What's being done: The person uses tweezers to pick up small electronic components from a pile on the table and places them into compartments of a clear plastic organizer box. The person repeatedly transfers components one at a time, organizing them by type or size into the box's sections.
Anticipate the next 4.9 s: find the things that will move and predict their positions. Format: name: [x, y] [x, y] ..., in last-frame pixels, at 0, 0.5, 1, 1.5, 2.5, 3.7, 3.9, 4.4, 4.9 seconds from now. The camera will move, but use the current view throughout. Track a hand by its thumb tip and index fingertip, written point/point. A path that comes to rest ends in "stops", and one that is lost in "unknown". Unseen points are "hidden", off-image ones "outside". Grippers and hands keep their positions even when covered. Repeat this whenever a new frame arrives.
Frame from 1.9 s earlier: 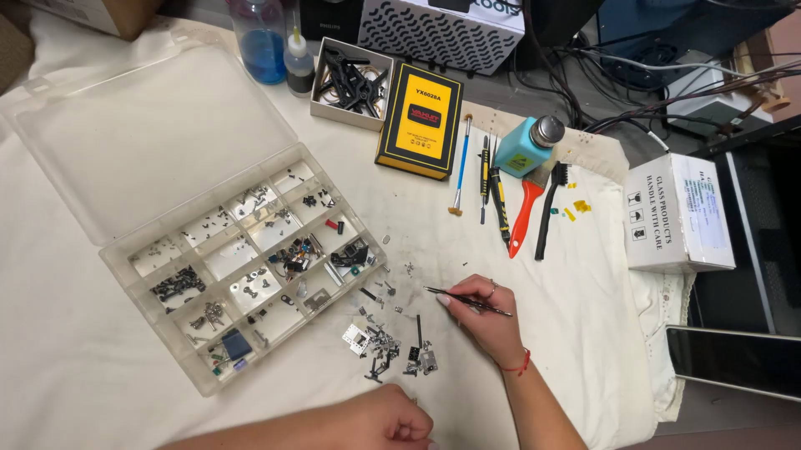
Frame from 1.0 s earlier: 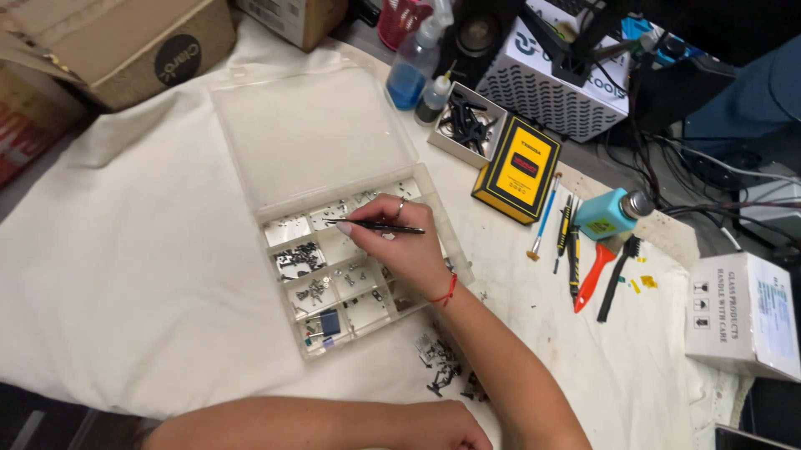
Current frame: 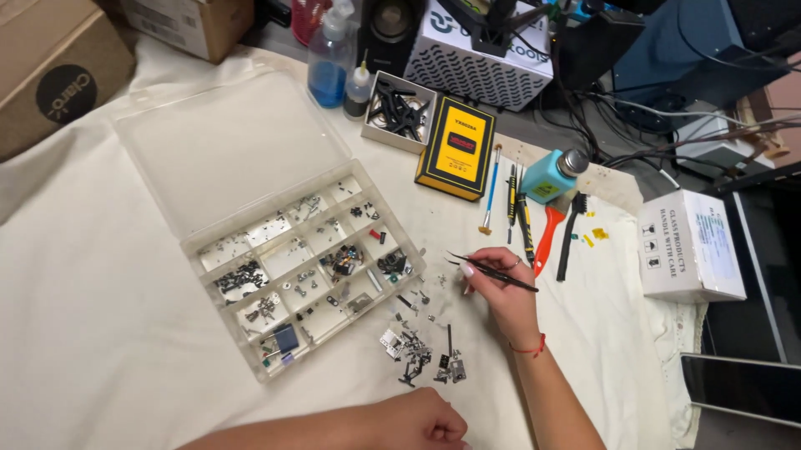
black metal tweezers: [493, 273] [490, 307] [487, 307] [486, 307] [484, 307] [336, 229] [444, 246] [508, 286] [477, 280]
left hand: [469, 449]/[426, 437] outside/[423, 436] [470, 449]/[424, 434] [469, 449]/[423, 431] [470, 449]/[426, 438] [451, 434]/[427, 425] [462, 434]/[427, 423] stops
right hand: [467, 269]/[471, 260] [464, 304]/[468, 297] [461, 301]/[464, 297] [461, 304]/[465, 300] [458, 303]/[462, 300] [297, 228]/[305, 225] [413, 230]/[416, 221] [518, 307]/[494, 266] [483, 285]/[474, 278]

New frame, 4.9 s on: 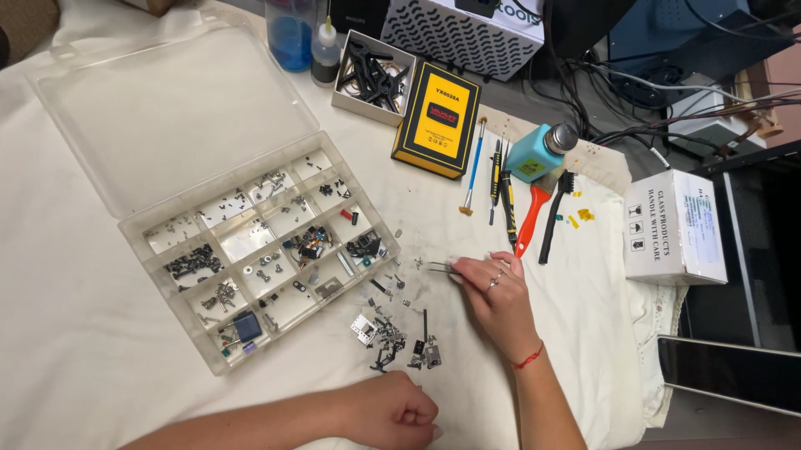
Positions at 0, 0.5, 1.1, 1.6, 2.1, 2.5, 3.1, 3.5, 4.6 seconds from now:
black metal tweezers: [456, 270] [449, 271] [446, 273] [448, 276] [449, 279] [364, 257] [185, 219] [244, 223] [441, 282]
left hand: [438, 432]/[398, 423] [437, 430]/[399, 423] [439, 432]/[398, 423] [439, 436]/[400, 426] [439, 437]/[398, 428] [440, 441]/[403, 431] [402, 425]/[398, 420] [418, 434]/[400, 425] [439, 447]/[396, 435]
right hand: [462, 275]/[453, 267] [442, 275]/[449, 267] [440, 273]/[447, 271] [446, 278]/[452, 275] [448, 281]/[454, 282] [361, 259]/[375, 255] [177, 215]/[198, 221] [241, 226]/[249, 218] [439, 285]/[447, 282]

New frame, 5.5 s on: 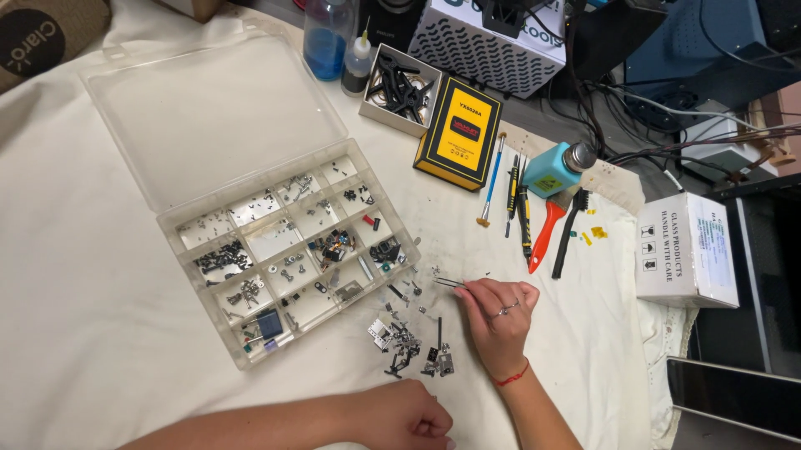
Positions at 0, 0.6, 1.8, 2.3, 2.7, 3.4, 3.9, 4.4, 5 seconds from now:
black metal tweezers: [461, 285] [313, 219] [387, 229] [460, 280] [459, 280] [464, 288] [462, 286] [469, 288] [335, 212]
left hand: [451, 446]/[412, 433] [419, 429]/[416, 431] [422, 430]/[421, 436] [449, 444]/[417, 433] [453, 445]/[410, 428] [455, 446]/[412, 428] [452, 445]/[411, 427] [454, 449]/[413, 433] [427, 428]/[423, 431]
right hand: [458, 288]/[466, 287] [312, 222]/[321, 217] [380, 234]/[391, 226] [460, 287]/[468, 281] [451, 286]/[461, 279] [455, 289]/[463, 285] [458, 289]/[465, 286] [463, 290]/[471, 290] [333, 213]/[340, 207]

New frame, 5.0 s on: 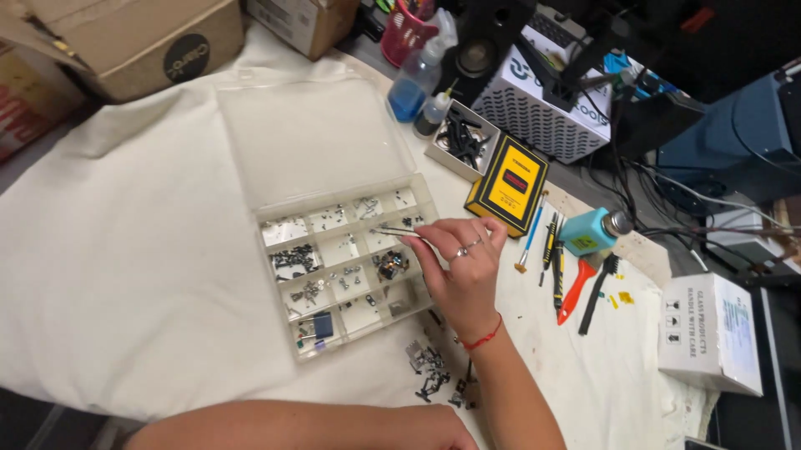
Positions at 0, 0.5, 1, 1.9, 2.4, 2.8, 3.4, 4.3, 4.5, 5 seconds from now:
black metal tweezers: [409, 234] [307, 214] [422, 229] [499, 319] [498, 319] [506, 320] [366, 223] [421, 252] [531, 286] [505, 324]
right hand: [406, 235]/[415, 230] [307, 214]/[314, 211] [414, 232]/[427, 219] [495, 323]/[506, 319] [496, 321]/[505, 323] [502, 318]/[509, 324] [364, 224]/[374, 223] [419, 257]/[434, 250] [522, 286]/[541, 282] [500, 328]/[507, 323]

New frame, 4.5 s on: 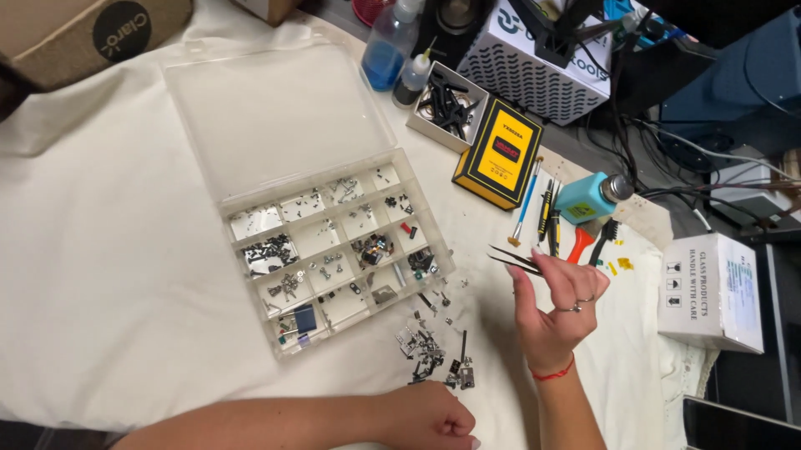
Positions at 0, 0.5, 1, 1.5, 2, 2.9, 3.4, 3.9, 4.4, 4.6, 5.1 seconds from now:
black metal tweezers: [524, 264] [501, 301] [490, 301] [485, 306] [487, 305] [450, 263] [294, 207] [291, 212] [463, 276] [502, 295] [502, 299]
left hand: [474, 444]/[435, 430] [476, 448]/[438, 440] [477, 449]/[438, 439] outside/[438, 441] [477, 449]/[439, 442] [455, 434]/[440, 429] unknown
right hand: [515, 264]/[535, 259] [496, 305]/[503, 299] [486, 305]/[493, 299] [482, 308]/[489, 304] [484, 305]/[491, 306] [443, 265]/[451, 265] [293, 206]/[298, 203] [291, 216]/[300, 206] [460, 285]/[464, 266] [498, 301]/[502, 290] [492, 303]/[496, 295]

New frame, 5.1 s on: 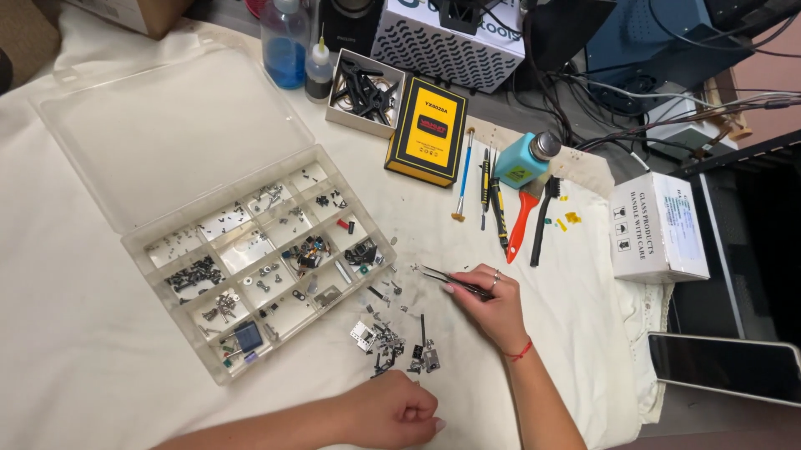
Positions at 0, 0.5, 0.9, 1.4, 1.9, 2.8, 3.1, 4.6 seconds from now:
black metal tweezers: [457, 283] [448, 284] [449, 284] [450, 287] [450, 287] [436, 273] [338, 230] [235, 210]
right hand: [447, 288]/[450, 279] [439, 289]/[443, 280] [440, 288]/[443, 280] [440, 290]/[444, 283] [440, 289]/[444, 282] [422, 276]/[423, 265] [320, 239]/[322, 227] [236, 214]/[234, 216]

